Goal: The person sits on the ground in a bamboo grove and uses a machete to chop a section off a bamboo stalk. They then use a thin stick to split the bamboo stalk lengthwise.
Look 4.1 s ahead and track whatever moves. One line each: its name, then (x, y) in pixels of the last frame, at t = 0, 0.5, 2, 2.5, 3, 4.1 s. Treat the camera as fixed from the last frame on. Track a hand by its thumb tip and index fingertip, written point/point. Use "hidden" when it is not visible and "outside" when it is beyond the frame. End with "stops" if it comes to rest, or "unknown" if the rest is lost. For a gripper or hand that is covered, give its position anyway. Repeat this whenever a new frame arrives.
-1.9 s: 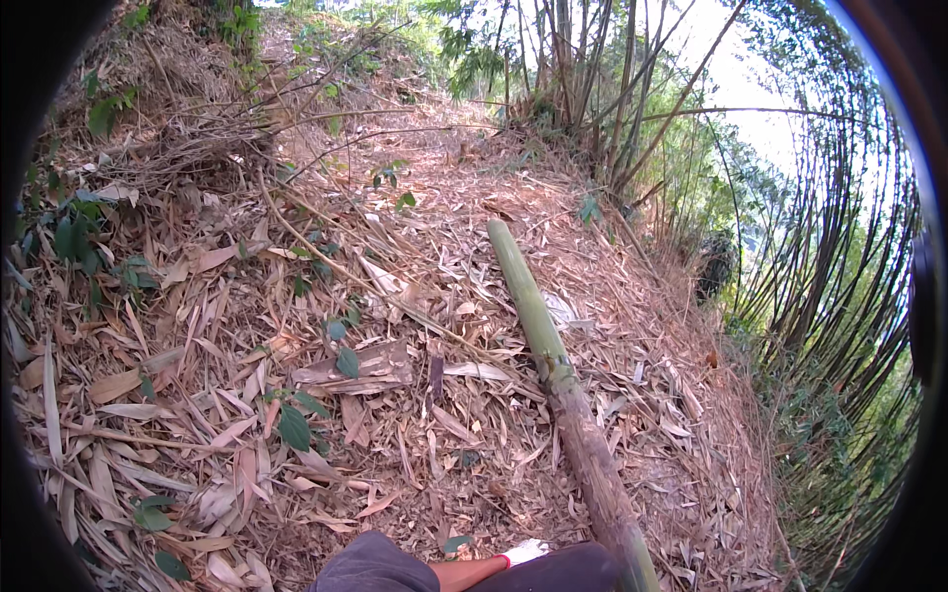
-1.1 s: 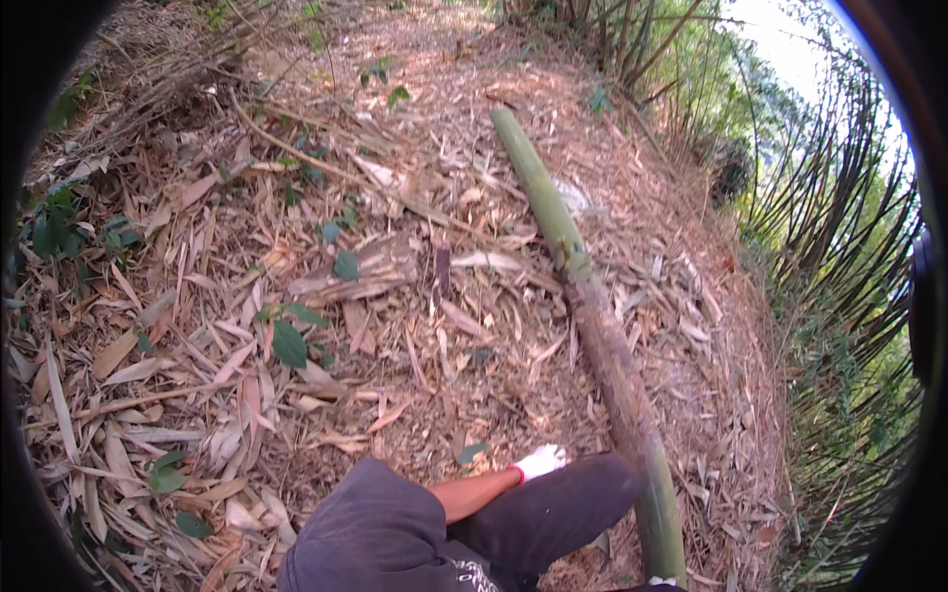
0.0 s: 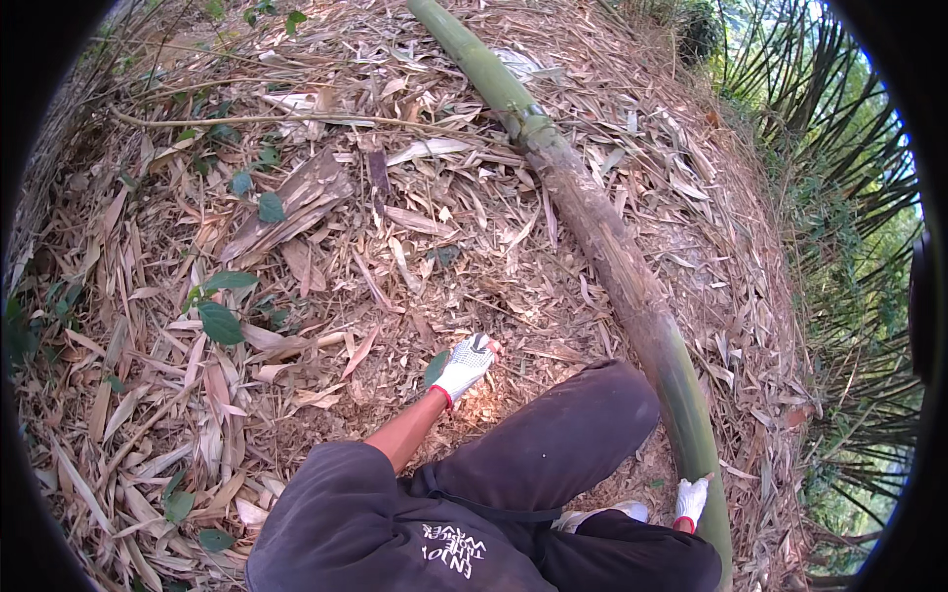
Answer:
thin pale bamboo strip: hidden hidden (683, 397) (652, 412) (621, 447) (711, 500)
left hand: (496, 345)/(493, 354) (521, 307)/(516, 304) (780, 530)/(785, 519) (760, 504)/(785, 469) (561, 401)/(584, 375) (716, 500)/(715, 484)
right hand: (687, 482)/(714, 473) (673, 490)/(702, 478) (776, 548)/(782, 529) unknown

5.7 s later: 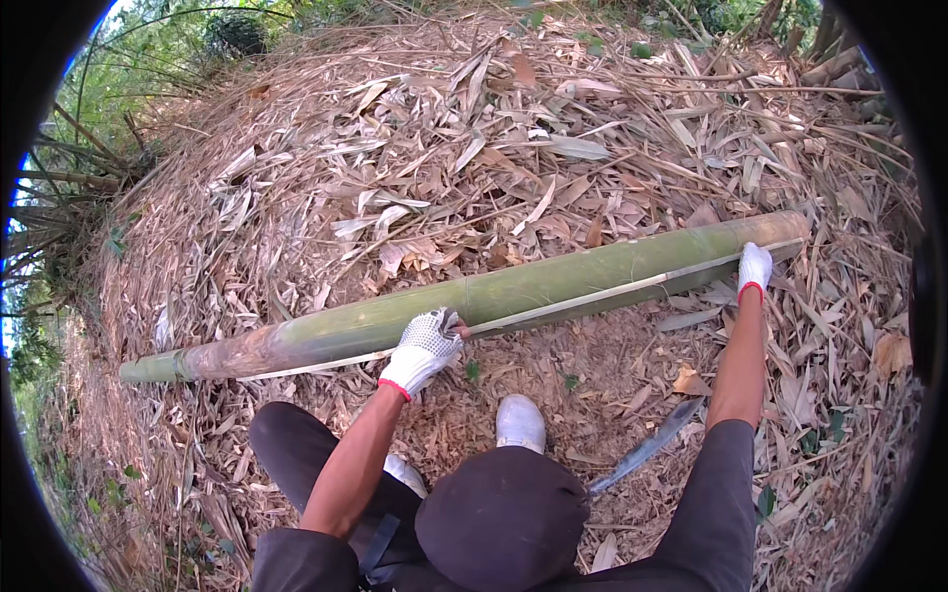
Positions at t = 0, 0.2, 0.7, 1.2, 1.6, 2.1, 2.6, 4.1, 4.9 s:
thin pale bamboo strip: (486, 326) (481, 333) (482, 325) (479, 327) (471, 326) (479, 313) (478, 304) stops
left hand: (466, 331)/(457, 330) (453, 337)/(442, 337) (444, 335)/(434, 335) (446, 337)/(438, 335) (455, 334)/(441, 336) (464, 319)/(445, 319) (458, 309)/(436, 301) (455, 311)/(433, 308) (443, 312)/(424, 310)
right hand: (750, 245)/(748, 250) (739, 242)/(741, 250) (743, 246)/(745, 252) (743, 247)/(744, 254) (748, 242)/(749, 251) (745, 235)/(747, 244) (739, 229)/(743, 236) (738, 231)/(742, 236) (731, 230)/(736, 236)

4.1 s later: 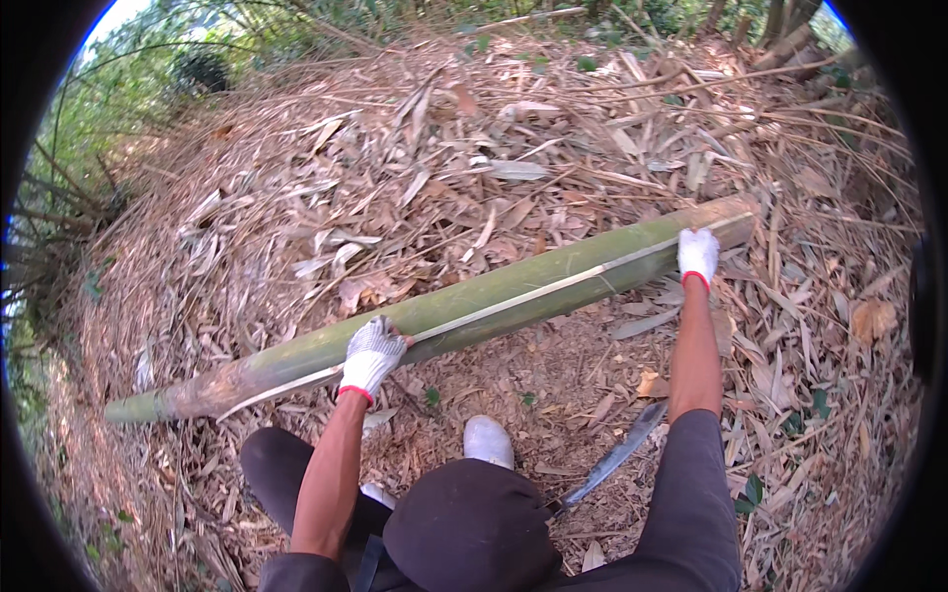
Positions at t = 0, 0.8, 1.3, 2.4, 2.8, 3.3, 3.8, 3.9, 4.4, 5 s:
thin pale bamboo strip: (430, 332) (432, 330) (428, 333) (450, 317) (453, 314) (454, 314) (452, 316) (450, 319) (431, 331) (431, 331)

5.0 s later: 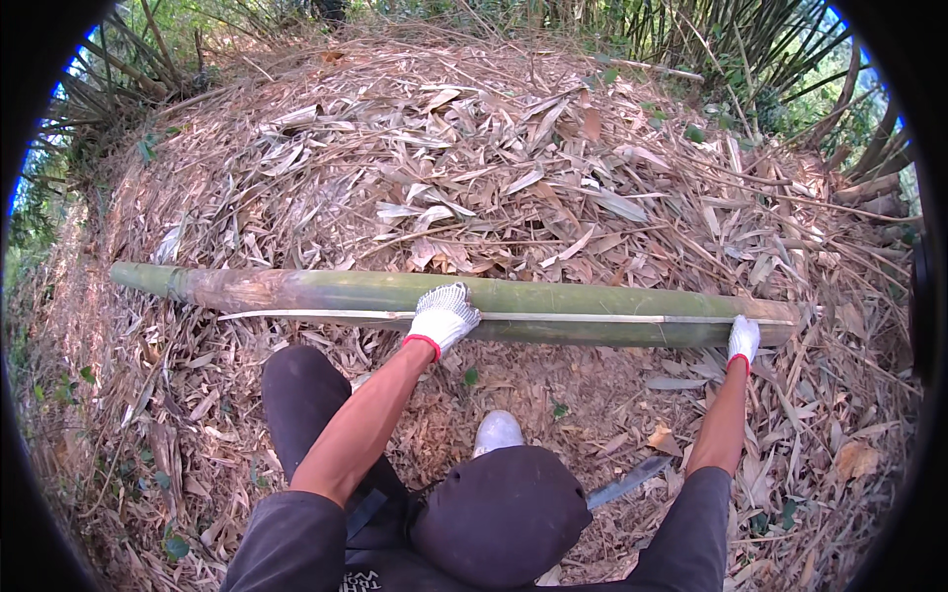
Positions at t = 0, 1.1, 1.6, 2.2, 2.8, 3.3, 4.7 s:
thin pale bamboo strip: (489, 317) (484, 312) (491, 313) (489, 312) (487, 311) (482, 312) (471, 309)
right hand: (740, 313)/(743, 322) (492, 319)/(492, 313) (490, 316)/(498, 307) (493, 317)/(500, 306) (491, 314)/(499, 305) (491, 314)/(500, 305) (482, 311)/(485, 306)

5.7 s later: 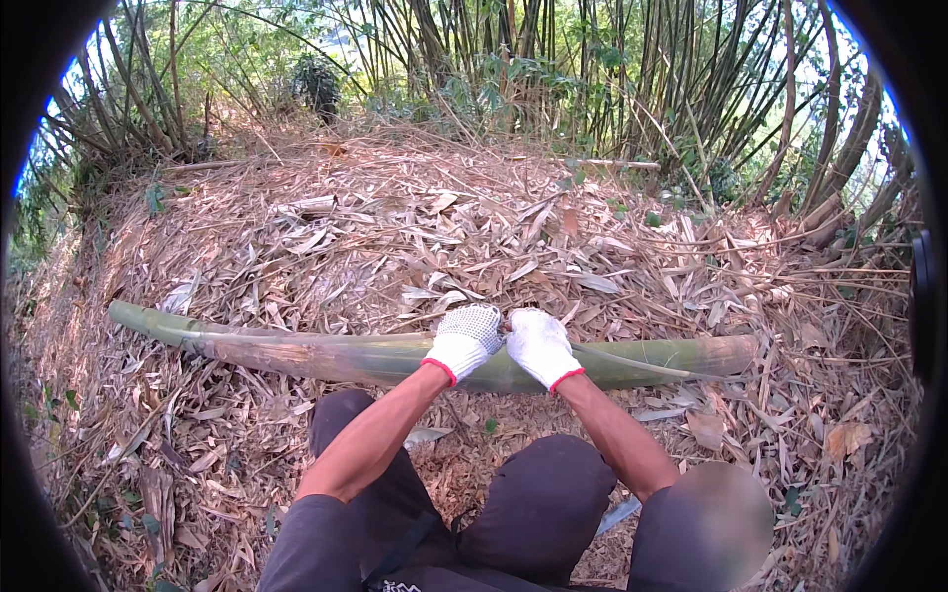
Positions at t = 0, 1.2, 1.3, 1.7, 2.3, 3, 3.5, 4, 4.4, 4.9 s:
thin pale bamboo strip: (504, 329) (496, 236) (493, 238) (472, 251) (642, 238) (414, 289) (342, 244) (417, 355) (428, 374) (389, 368)
thin tapered bamboo strip piece: hidden hidden hidden hidden (189, 197) (142, 479) stops
left hand: (499, 334)/(488, 330) (483, 267)/(476, 262) (471, 275)/(466, 268) (445, 287)/(436, 270) (360, 325)/(366, 312) (449, 341)/(437, 281) (214, 334)/(225, 326) (267, 358)/(269, 356) (260, 367)/(263, 365) (224, 358)/(228, 354)
right hand: (513, 333)/(517, 330) (529, 253)/(531, 250) (522, 259)/(524, 255) (495, 251)/(494, 247) (491, 313)/(487, 300) (214, 272)/(216, 259) (591, 297)/(562, 269) (568, 360)/(563, 350) (581, 368)/(573, 361) (533, 363)/(527, 364)

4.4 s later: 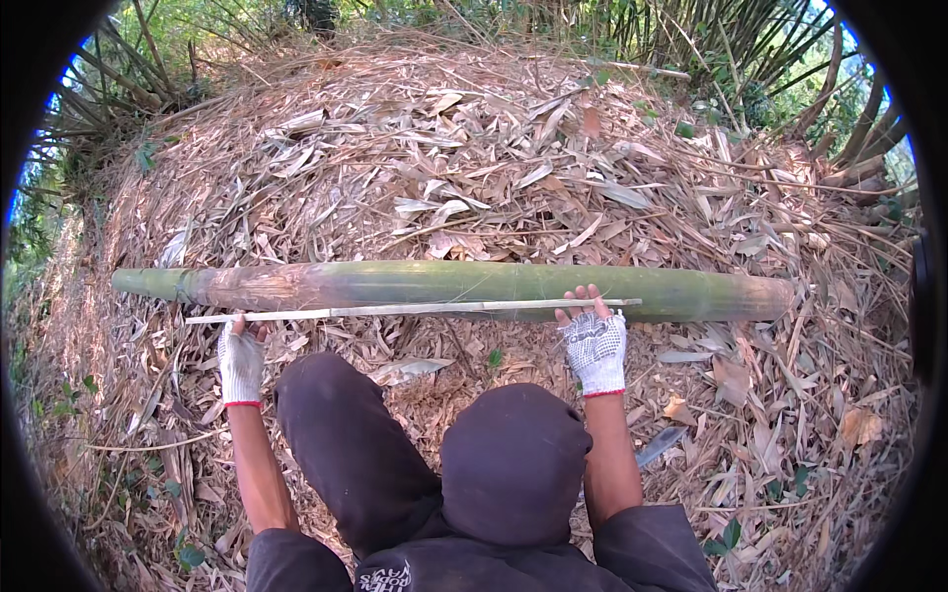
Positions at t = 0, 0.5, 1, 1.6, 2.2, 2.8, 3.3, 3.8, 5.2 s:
thin pale bamboo strip: (415, 308) (375, 300) (329, 292) (301, 282) (314, 276) (330, 272) (324, 274) stops
left hand: (237, 318)/(240, 314) (207, 311)/(211, 305) (204, 295)/(208, 290) (234, 283)/(238, 287) (246, 276)/(251, 283) stops
right hand: (600, 300)/(591, 289) (543, 289)/(537, 289) (463, 291)/(461, 295) (503, 276)/(504, 287) (512, 272)/(510, 281) (536, 279)/(532, 279) (519, 270)/(517, 279) stops

